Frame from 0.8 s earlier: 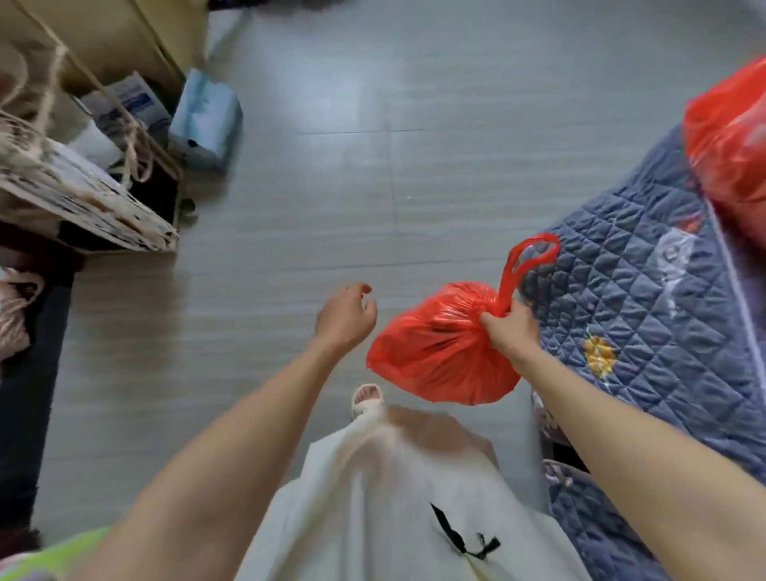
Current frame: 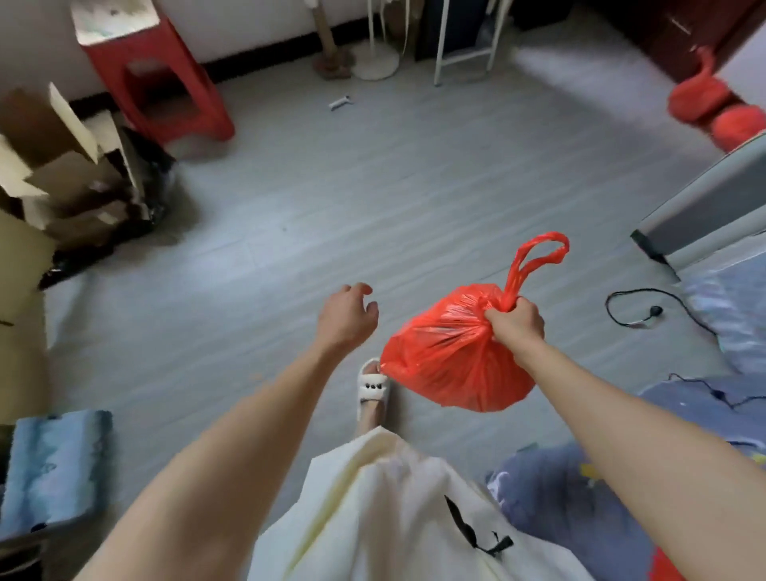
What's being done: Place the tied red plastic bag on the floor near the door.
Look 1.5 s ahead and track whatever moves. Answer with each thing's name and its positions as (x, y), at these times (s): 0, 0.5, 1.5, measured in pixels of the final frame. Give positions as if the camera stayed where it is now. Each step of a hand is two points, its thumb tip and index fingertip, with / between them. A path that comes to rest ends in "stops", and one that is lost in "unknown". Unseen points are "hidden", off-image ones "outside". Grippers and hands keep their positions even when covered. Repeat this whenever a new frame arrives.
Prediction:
tied red plastic bag: (460, 350) (532, 132) outside
left hand: (371, 300)/(367, 288) (489, 69)/(486, 69) outside
right hand: (482, 305)/(489, 305) (564, 102)/(568, 106) outside

